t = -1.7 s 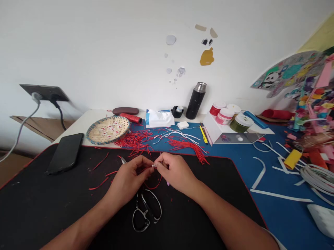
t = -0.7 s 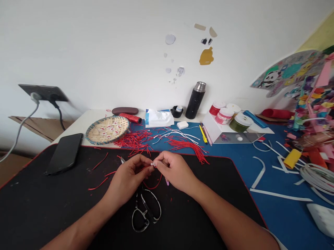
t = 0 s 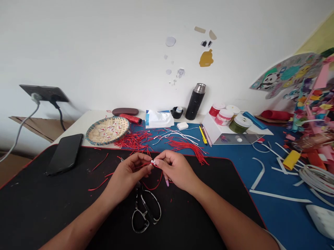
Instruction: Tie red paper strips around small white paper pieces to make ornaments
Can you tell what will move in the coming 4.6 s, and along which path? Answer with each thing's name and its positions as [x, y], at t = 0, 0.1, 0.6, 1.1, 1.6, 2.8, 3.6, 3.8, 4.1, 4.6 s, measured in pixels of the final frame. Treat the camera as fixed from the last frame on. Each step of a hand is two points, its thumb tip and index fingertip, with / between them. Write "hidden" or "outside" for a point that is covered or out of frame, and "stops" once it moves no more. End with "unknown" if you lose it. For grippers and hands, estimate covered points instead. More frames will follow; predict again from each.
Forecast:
small white paper piece tied with a red strip: [152, 162] [153, 162] [152, 160] [152, 161] [150, 163] [155, 168] [149, 159] [147, 157] [140, 150] [140, 150]
pink tweezers: [166, 178] [166, 178] [165, 176] [165, 178] [166, 182] [166, 179] [166, 180] [165, 177] [164, 170] [161, 165]
left hand: [155, 165]/[152, 162] [154, 163]/[151, 161] [151, 162]/[148, 159] [152, 162]/[150, 161] [150, 160]/[149, 158] [161, 176]/[159, 174] [152, 160]/[151, 164] [150, 157]/[150, 161] [144, 152]/[144, 155] [143, 153]/[144, 153]
right hand: [155, 160]/[155, 164] [155, 160]/[155, 164] [156, 159]/[156, 163] [155, 161]/[155, 164] [153, 165]/[153, 168] [152, 159]/[155, 163] [153, 158]/[155, 164] [156, 156]/[157, 162] [161, 152]/[163, 158] [159, 171]/[159, 164]

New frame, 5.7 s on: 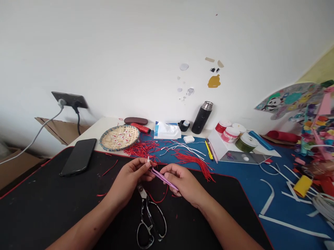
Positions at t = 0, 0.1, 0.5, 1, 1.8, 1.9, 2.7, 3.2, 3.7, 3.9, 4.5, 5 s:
small white paper piece tied with a red strip: [149, 162] [149, 162] [149, 162] [153, 163] [155, 166] stops
pink tweezers: [164, 179] [163, 178] [165, 174] [167, 167] [167, 172] [167, 172] [165, 173] [161, 176] [165, 190] [165, 190] [164, 189] [164, 174]
left hand: [155, 163]/[152, 165] [154, 162]/[153, 165] [153, 162]/[152, 166] [157, 166]/[154, 166] [159, 170]/[157, 169] [159, 170]/[157, 170] [158, 171]/[158, 167] [159, 170]/[158, 167] [159, 170]/[159, 167] [160, 170]/[159, 168] [160, 170]/[159, 165] [161, 171]/[157, 168]
right hand: [162, 173]/[161, 174] [161, 174]/[161, 173] [162, 175]/[159, 175] [168, 166]/[164, 167] [166, 172]/[162, 172] [166, 171]/[162, 172] [164, 174]/[161, 174] [160, 176]/[158, 180] [157, 174]/[155, 184] [158, 174]/[152, 185] [156, 176]/[155, 187] [164, 175]/[163, 179]

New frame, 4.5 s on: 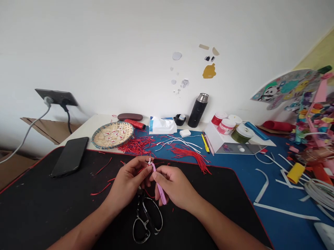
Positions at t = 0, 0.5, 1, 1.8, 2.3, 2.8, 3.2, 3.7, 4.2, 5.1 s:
small white paper piece tied with a red strip: [150, 162] [150, 163] [150, 162] [148, 159] [155, 167] [157, 172] [156, 179] [149, 160] [146, 158] [140, 155]
pink tweezers: [159, 185] [159, 170] [159, 170] [159, 164] [165, 162] [166, 162] [164, 164] [166, 159] [163, 158] [159, 162]
left hand: [154, 165]/[153, 161] [155, 167]/[152, 164] [155, 167]/[153, 165] [152, 162]/[150, 160] [157, 173]/[153, 171] [150, 167]/[157, 161] [158, 174]/[158, 174] [151, 163]/[152, 161] [148, 162]/[148, 162] [141, 157]/[143, 158]
right hand: [151, 172]/[150, 182] [160, 170]/[159, 174] [159, 173]/[161, 178] [158, 168]/[156, 174] [158, 163]/[159, 164] [158, 164]/[158, 167] [156, 168]/[155, 170] [162, 159]/[158, 162] [161, 159]/[157, 165] [156, 163]/[154, 168]

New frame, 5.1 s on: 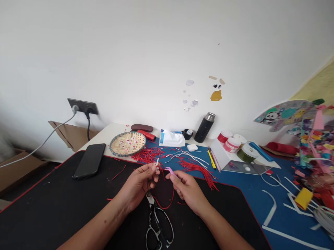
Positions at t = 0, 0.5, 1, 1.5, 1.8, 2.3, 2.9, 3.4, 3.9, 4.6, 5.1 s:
small white paper piece tied with a red strip: [157, 165] [159, 167] [160, 169] [162, 170] [163, 172] [163, 173] [164, 175] [164, 178] [165, 176] stops
pink tweezers: [172, 173] [171, 175] [173, 173] [171, 177] [171, 178] [170, 178] [169, 180] [170, 182] [171, 182] [167, 178] [169, 180]
left hand: [159, 167]/[158, 168] [162, 169]/[161, 173] [164, 172]/[162, 175] [166, 174]/[164, 175] [167, 176]/[165, 178] [167, 178]/[165, 177] [167, 180]/[167, 176] [164, 180]/[167, 177] [165, 179]/[166, 175] [168, 175]/[165, 171] [169, 177]/[167, 173]
right hand: [171, 173]/[166, 179] [169, 175]/[163, 179] [171, 173]/[165, 177] [170, 175]/[164, 180] [170, 177]/[163, 179] [170, 179]/[166, 184] [170, 181]/[169, 186] [170, 183]/[171, 187] [170, 182]/[170, 194] [166, 178]/[158, 188] [168, 182]/[169, 192]

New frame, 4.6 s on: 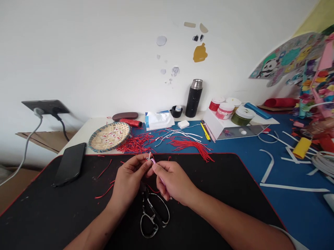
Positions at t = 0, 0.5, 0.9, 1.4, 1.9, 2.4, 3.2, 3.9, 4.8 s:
small white paper piece tied with a red strip: [150, 158] [151, 159] [152, 163] [152, 166] [146, 156] [150, 157] [154, 161] stops
pink tweezers: [154, 163] [157, 164] [159, 165] [158, 169] [152, 177] [160, 158] [164, 157] stops
left hand: [154, 161]/[152, 157] [155, 162]/[154, 158] [157, 166]/[156, 162] [156, 169]/[156, 167] [150, 159]/[149, 156] [153, 160]/[150, 156] [156, 164]/[152, 162] [156, 164]/[155, 161] [155, 163]/[150, 163]
right hand: [153, 163]/[145, 176] [157, 167]/[159, 177] [161, 167]/[162, 170] [160, 172]/[162, 172] [153, 179]/[158, 188] [155, 160]/[160, 171] [155, 160]/[160, 166] stops

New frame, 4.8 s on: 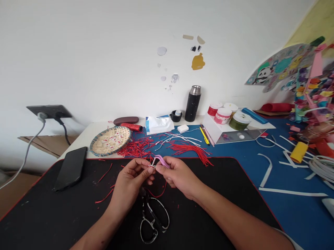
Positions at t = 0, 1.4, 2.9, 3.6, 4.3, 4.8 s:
pink tweezers: [163, 162] [157, 165] [159, 168] stops
left hand: [155, 167]/[151, 167] [153, 164]/[149, 161] [153, 166]/[154, 164] stops
right hand: [154, 165]/[160, 169] [153, 166]/[152, 176] [157, 168]/[160, 178] [160, 171]/[160, 174] [160, 172]/[160, 172] [159, 171]/[156, 171]

